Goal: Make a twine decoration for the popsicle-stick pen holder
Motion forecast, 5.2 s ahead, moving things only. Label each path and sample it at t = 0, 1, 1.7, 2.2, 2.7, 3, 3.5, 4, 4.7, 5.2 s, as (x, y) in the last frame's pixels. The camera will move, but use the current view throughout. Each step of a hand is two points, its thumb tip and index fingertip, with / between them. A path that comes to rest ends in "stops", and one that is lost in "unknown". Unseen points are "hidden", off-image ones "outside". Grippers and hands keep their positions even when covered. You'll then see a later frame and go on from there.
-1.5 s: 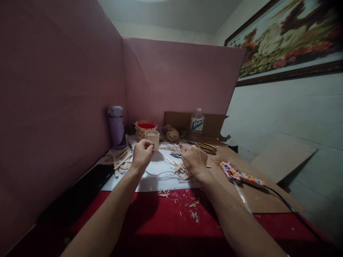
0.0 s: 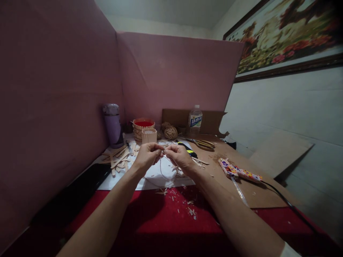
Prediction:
length of jute twine: (161, 168) (162, 170) (168, 160) (169, 166) (164, 170) (168, 171) (162, 166) (163, 165) stops
left hand: (164, 150)/(164, 149) (166, 153)/(168, 152) (173, 160)/(172, 164) (165, 147)/(164, 149) (173, 155)/(171, 158) (173, 159)/(171, 164) (167, 148)/(164, 150) (166, 146)/(163, 151) (165, 148)/(163, 150) (165, 148)/(165, 149)
right hand: (164, 151)/(168, 155) (166, 148)/(168, 153) (170, 146)/(170, 150) (168, 148)/(170, 151) (172, 148)/(173, 149) (172, 146)/(174, 150) (165, 150)/(166, 156) (163, 147)/(166, 153) stops

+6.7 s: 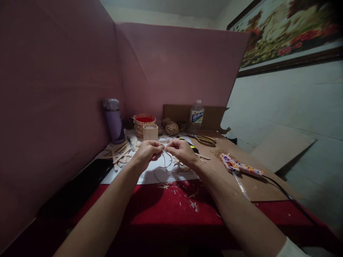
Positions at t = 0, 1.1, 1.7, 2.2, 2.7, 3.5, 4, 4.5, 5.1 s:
length of jute twine: (165, 163) (163, 163) (159, 162) (161, 167) (161, 160) (162, 161) (164, 160) (171, 158) (164, 153)
left hand: (167, 149)/(163, 151) (168, 147)/(163, 151) (162, 141)/(158, 144) (159, 141)/(155, 143) (169, 142)/(163, 145) (166, 145)/(165, 145) (168, 146)/(169, 146) (170, 151)/(174, 149) (156, 142)/(159, 138)
right hand: (166, 148)/(168, 151) (165, 146)/(171, 150) (158, 156)/(156, 159) (192, 134)/(191, 132) (165, 148)/(162, 151) (167, 144)/(168, 148) (168, 144)/(170, 148) (172, 140)/(172, 143) (172, 139)/(172, 144)

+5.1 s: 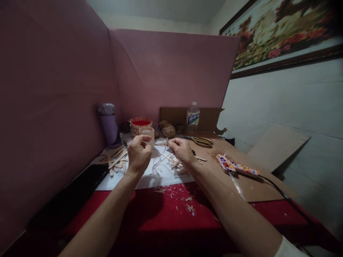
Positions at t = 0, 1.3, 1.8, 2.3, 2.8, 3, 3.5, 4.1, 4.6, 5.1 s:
length of jute twine: (160, 156) (162, 164) stops
left hand: (152, 146)/(154, 142) (165, 148)/(164, 152) (164, 146)/(162, 151) (164, 146)/(162, 149) (163, 147)/(164, 147) (163, 147)/(162, 149) (165, 147)/(161, 152) (165, 150)/(162, 155) (165, 152)/(161, 159) (164, 149)/(163, 151)
right hand: (168, 142)/(168, 147) (162, 148)/(166, 154) (163, 151)/(165, 153) (163, 149)/(165, 152) (164, 148)/(167, 153) (162, 148)/(166, 154) (162, 145)/(165, 148) (164, 149)/(166, 154) stops

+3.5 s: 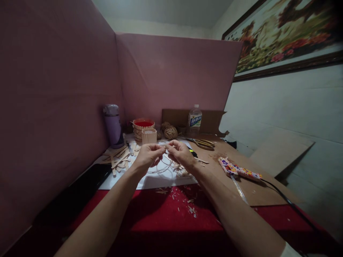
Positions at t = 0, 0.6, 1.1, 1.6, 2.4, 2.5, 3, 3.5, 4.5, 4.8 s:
length of jute twine: (167, 165) (166, 165) (167, 166) (166, 165) (164, 165) (164, 165) (158, 162) (163, 159) (162, 163) (162, 163)
left hand: (168, 148)/(164, 153) (167, 151)/(165, 156) (168, 153)/(163, 160) (167, 150)/(166, 152) (166, 151)/(164, 153) (166, 151)/(164, 152) (159, 146)/(156, 146) (165, 147)/(161, 150) (167, 148)/(165, 152) (167, 148)/(166, 152)
right hand: (165, 146)/(167, 149) (167, 150)/(169, 155) (166, 149)/(168, 153) (166, 148)/(167, 155) (168, 149)/(169, 153) (168, 148)/(170, 152) (160, 157)/(163, 165) (175, 140)/(172, 139) (164, 150)/(167, 155) (164, 151)/(168, 156)

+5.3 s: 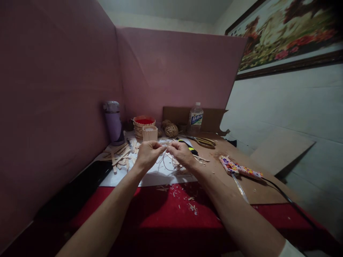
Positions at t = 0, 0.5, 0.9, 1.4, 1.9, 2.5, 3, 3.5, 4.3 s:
length of jute twine: (164, 161) (178, 158) (165, 164) (167, 162) (166, 162) (168, 161) (168, 162) (168, 162) (165, 160)
left hand: (167, 147)/(165, 151) (172, 165)/(178, 166) (169, 152)/(168, 146) (169, 152)/(170, 153) (169, 149)/(168, 152) (169, 148)/(167, 152) (169, 148)/(168, 153) (170, 150)/(167, 155) (167, 149)/(165, 151)
right hand: (168, 147)/(169, 153) (174, 138)/(175, 143) (165, 146)/(167, 152) (165, 147)/(171, 154) (167, 144)/(171, 153) (167, 145)/(169, 148) (168, 143)/(168, 148) (167, 145)/(168, 148) (169, 147)/(170, 150)

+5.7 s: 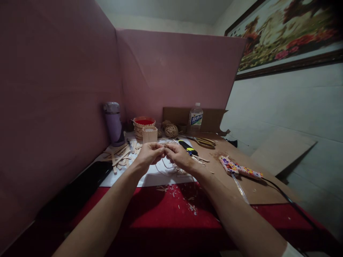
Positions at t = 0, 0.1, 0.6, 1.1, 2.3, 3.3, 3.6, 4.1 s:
length of jute twine: (163, 163) (163, 164) (164, 163) (162, 164) (167, 164) (165, 163) (166, 163) (160, 170)
left hand: (169, 148)/(165, 151) (169, 149)/(165, 151) (168, 148)/(165, 151) (165, 150)/(164, 150) (170, 150)/(168, 153) (167, 148)/(164, 150) (168, 148)/(164, 151) (160, 144)/(156, 146)
right hand: (162, 149)/(164, 155) (163, 150)/(167, 157) (168, 153)/(167, 158) (166, 151)/(168, 156) (166, 150)/(171, 156) (168, 151)/(168, 155) (168, 146)/(171, 151) (168, 151)/(167, 158)

